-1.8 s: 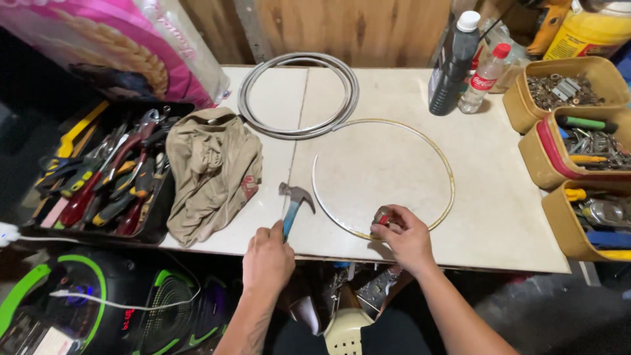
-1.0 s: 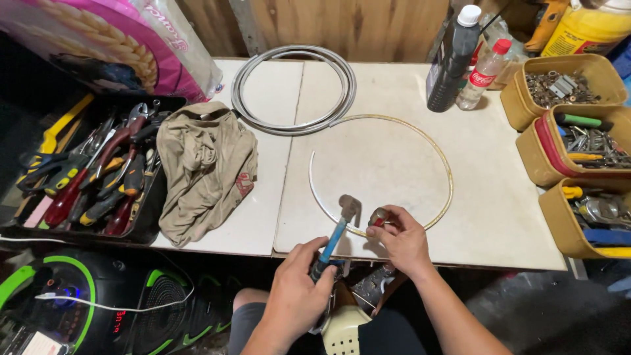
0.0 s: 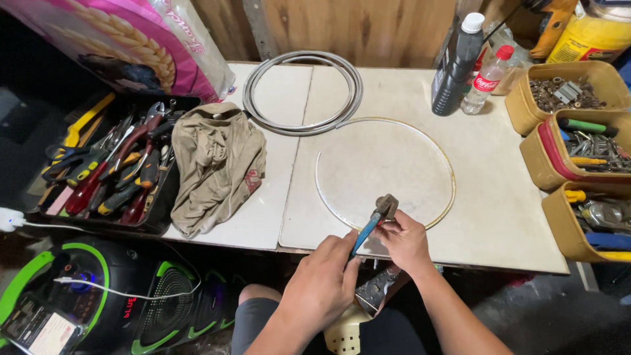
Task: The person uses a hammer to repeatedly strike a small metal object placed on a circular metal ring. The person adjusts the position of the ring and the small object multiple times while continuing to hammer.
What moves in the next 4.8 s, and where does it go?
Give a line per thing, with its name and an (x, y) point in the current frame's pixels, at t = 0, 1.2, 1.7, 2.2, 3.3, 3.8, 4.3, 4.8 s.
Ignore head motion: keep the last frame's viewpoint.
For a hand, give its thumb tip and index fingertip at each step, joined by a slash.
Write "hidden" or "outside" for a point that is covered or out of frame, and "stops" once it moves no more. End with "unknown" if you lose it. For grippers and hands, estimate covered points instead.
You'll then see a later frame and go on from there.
claw hammer with blue handle: (366, 232) (364, 208) (359, 224) (342, 236) stops
small red-handled punch tool: (383, 222) (376, 221) (375, 224) (378, 219) (390, 233) (379, 245) (406, 217) (386, 216)
left hand: (359, 261)/(357, 231) (359, 247)/(351, 210) (350, 254)/(346, 226) (332, 271)/(338, 240) stops
right hand: (371, 231)/(379, 205) (367, 232)/(373, 226) (368, 235)/(371, 218) (377, 215)/(376, 212) (387, 242)/(382, 231) (380, 247)/(373, 241) (404, 222)/(396, 208) (381, 224)/(386, 203)

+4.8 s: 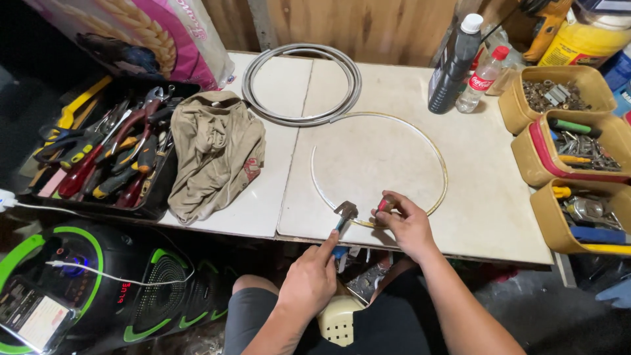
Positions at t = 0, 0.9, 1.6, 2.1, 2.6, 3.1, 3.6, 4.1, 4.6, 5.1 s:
claw hammer with blue handle: (340, 226) (288, 205) (329, 224) (333, 222) (344, 219) (362, 215) (372, 215) (379, 215) (377, 216) (375, 220)
left hand: (332, 260)/(336, 232) (290, 230)/(283, 204) (325, 249)/(321, 224) (330, 248)/(326, 223) (342, 245)/(339, 218) (356, 242)/(356, 214) (365, 244)/(364, 215) (368, 249)/(371, 215) (367, 249)/(370, 218) (365, 251)/(368, 220)
right hand: (379, 214)/(383, 194) (386, 214)/(392, 194) (384, 216)/(387, 195) (382, 217)/(386, 196) (380, 220)/(384, 198) (381, 220)/(385, 199) (379, 221)/(383, 199) (377, 222)/(377, 208) (380, 220)/(382, 203) (379, 220)/(382, 199)

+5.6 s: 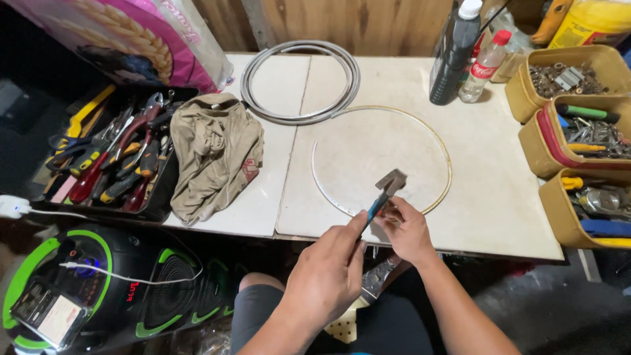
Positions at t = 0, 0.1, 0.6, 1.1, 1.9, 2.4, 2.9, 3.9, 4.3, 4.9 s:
claw hammer with blue handle: (373, 209) (372, 213) (364, 220) (331, 218) (330, 220) (329, 221) (330, 218) (329, 220) (329, 219) (311, 205)
small red-handled punch tool: (383, 212) (382, 214) (383, 210) (381, 200) (384, 201) (372, 212) (378, 204) (378, 204) (384, 202) (430, 273)
open silver and gold metal ring: (382, 164) (382, 164) (382, 164) (382, 164) (382, 164) (382, 164) (394, 174) (390, 173) (412, 199) (417, 199)
left hand: (362, 248)/(364, 211) (356, 255)/(363, 217) (352, 255)/(358, 223) (324, 249)/(325, 222) (325, 251)/(324, 223) (325, 251)/(324, 224) (326, 250)/(325, 222) (325, 251)/(323, 224) (325, 250)/(323, 223) (307, 231)/(305, 207)
right hand: (376, 218)/(378, 199) (374, 218)/(377, 203) (375, 220)/(373, 199) (377, 198)/(382, 189) (382, 203)/(388, 194) (367, 221)/(373, 208) (376, 203)/(381, 203) (377, 200)/(380, 200) (382, 200)/(383, 192) (416, 276)/(418, 260)

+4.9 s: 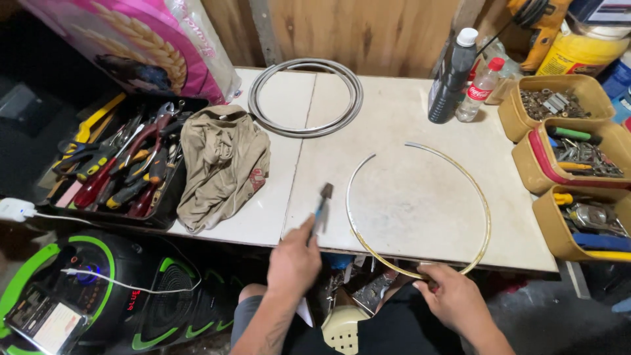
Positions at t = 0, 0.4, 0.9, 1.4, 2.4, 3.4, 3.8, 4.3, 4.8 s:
claw hammer with blue handle: (318, 214) (296, 213) (296, 213) (296, 213) (293, 214) (295, 212) (311, 212) (366, 228) (370, 232)
small red-handled punch tool: (431, 283) (462, 258) (450, 264) (443, 243) (407, 223) (388, 220) (387, 222) (386, 224) (385, 228)
open silver and gold metal ring: (418, 211) (431, 189) (427, 193) (395, 192) (394, 184) stops
left hand: (313, 240)/(312, 216) (354, 243)/(349, 222) (369, 299)/(381, 263) (301, 271)/(296, 259) (289, 239)/(287, 223) (290, 236)/(288, 224) (315, 227)/(308, 210) (361, 248)/(361, 228) (363, 252)/(362, 231)
right hand: (417, 286)/(419, 270) (442, 251)/(446, 242) (432, 258)/(435, 250) (430, 244)/(432, 236) (398, 230)/(400, 210) (382, 230)/(388, 208) (380, 233)/(386, 210) (380, 233)/(382, 208) (378, 237)/(379, 217)

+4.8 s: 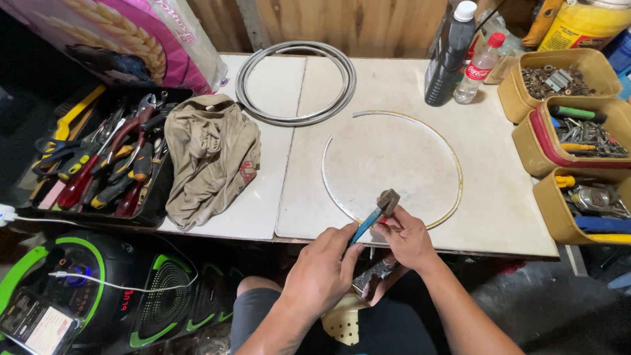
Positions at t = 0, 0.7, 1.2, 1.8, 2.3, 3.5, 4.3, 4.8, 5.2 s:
claw hammer with blue handle: (366, 225) (364, 228) (368, 232) (364, 232) (330, 231) (341, 226) (362, 227) (362, 221) (339, 224)
left hand: (359, 247)/(358, 224) (358, 253)/(354, 227) (360, 257)/(355, 230) (356, 259)/(351, 233) (325, 255)/(319, 233) (336, 250)/(330, 228) (352, 256)/(347, 229) (350, 250)/(346, 222) (334, 250)/(330, 228)
right hand: (376, 227)/(376, 207) (377, 227)/(373, 210) (380, 224)/(375, 214) (376, 227)/(374, 215) (378, 215)/(381, 203) (375, 223)/(380, 209) (377, 226)/(376, 219) (372, 226)/(377, 221) (375, 222)/(378, 205)

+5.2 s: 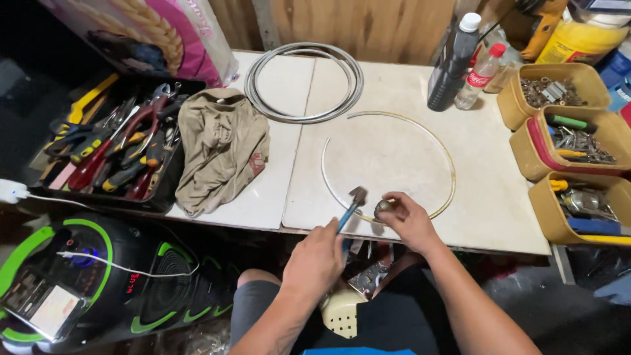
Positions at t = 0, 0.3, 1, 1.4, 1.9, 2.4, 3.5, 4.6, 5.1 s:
claw hammer with blue handle: (346, 216) (343, 217) (344, 217) (336, 222) (312, 215) (271, 194) (277, 199) stops
small red-handled punch tool: (384, 208) (383, 206) (382, 204) (401, 203) (420, 224) (437, 211) (560, 232) (440, 236) (449, 232)
open silver and gold metal ring: (388, 168) (388, 168) (388, 168) (388, 168) (390, 166) (411, 154) (491, 150) (423, 177) (421, 177)
beige cloth rag: (222, 149) (222, 149) (222, 149) (222, 149) (222, 149) (222, 149) (387, 148) (316, 286) (244, 180)
left hand: (341, 239)/(337, 219) (336, 241)/(332, 228) (336, 242)/(332, 238) (332, 241)/(331, 233) (307, 239)/(301, 220) (270, 214)/(263, 201) (404, 172)/(406, 150) (292, 270)/(290, 269) (160, 114)/(153, 106)
right hand: (379, 216)/(383, 200) (383, 207)/(383, 201) (380, 198)/(382, 198) (403, 202)/(405, 199) (416, 233)/(411, 219) (424, 210)/(426, 202) (533, 215)/(542, 215) (426, 234)/(430, 224) (431, 232)/(436, 225)

